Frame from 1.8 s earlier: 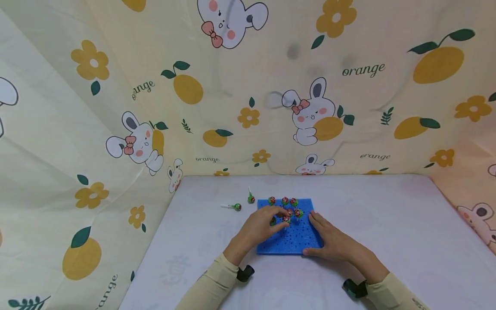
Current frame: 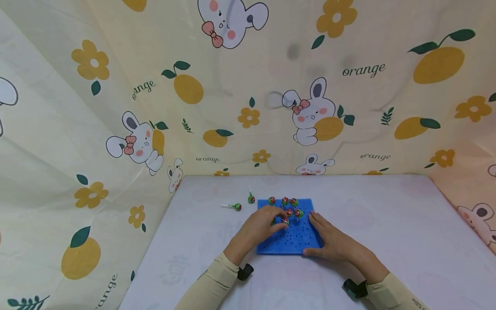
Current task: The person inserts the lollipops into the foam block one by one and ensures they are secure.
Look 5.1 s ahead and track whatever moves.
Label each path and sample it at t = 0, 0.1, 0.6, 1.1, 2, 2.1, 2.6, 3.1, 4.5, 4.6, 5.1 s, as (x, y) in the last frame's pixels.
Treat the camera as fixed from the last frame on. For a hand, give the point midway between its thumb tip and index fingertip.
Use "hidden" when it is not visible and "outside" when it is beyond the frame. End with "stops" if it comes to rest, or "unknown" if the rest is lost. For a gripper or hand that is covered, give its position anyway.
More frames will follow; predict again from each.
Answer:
left hand: (292, 222) (292, 221) (281, 213) (268, 208) (248, 202) (247, 203) (244, 203) (243, 207) (246, 207) (247, 207) (249, 200)

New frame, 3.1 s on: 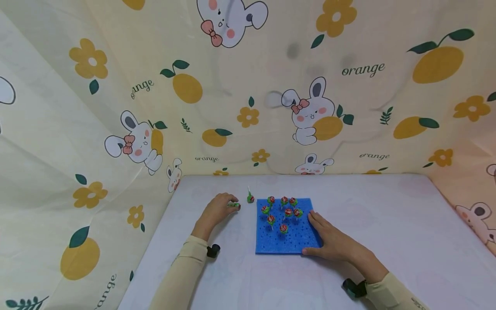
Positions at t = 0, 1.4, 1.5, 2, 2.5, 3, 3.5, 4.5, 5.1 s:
red and green lollipop: (235, 205) (236, 204) (236, 204) (239, 197) (246, 191) (259, 192) (274, 198) (293, 213) (297, 218)
left hand: (243, 206) (246, 207) (246, 206) (248, 199) (256, 193) (268, 194) (282, 200) (301, 214) (303, 219)

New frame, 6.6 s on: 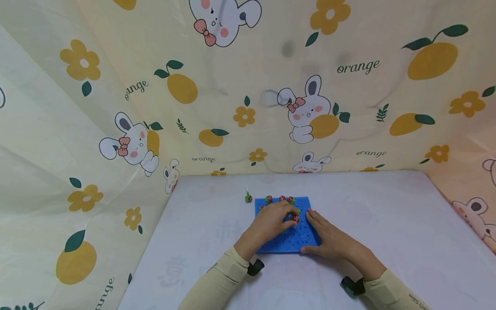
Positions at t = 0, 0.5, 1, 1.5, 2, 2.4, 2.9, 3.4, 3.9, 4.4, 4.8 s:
left hand: (302, 220) (301, 221) (301, 220) (299, 217) (286, 206) (275, 198) (260, 192) (256, 197) stops

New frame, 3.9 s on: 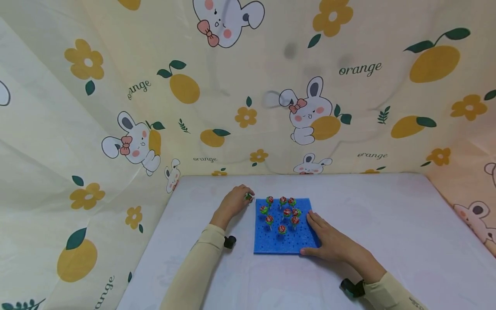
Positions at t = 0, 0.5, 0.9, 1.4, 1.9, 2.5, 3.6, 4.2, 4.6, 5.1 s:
red and green lollipop: (249, 196) (248, 196) (249, 197) (244, 195) (242, 194) (251, 198) (280, 224) (293, 225) stops
left hand: (257, 198) (256, 200) (256, 200) (255, 195) (253, 193) (259, 199) (287, 225) (299, 226) stops

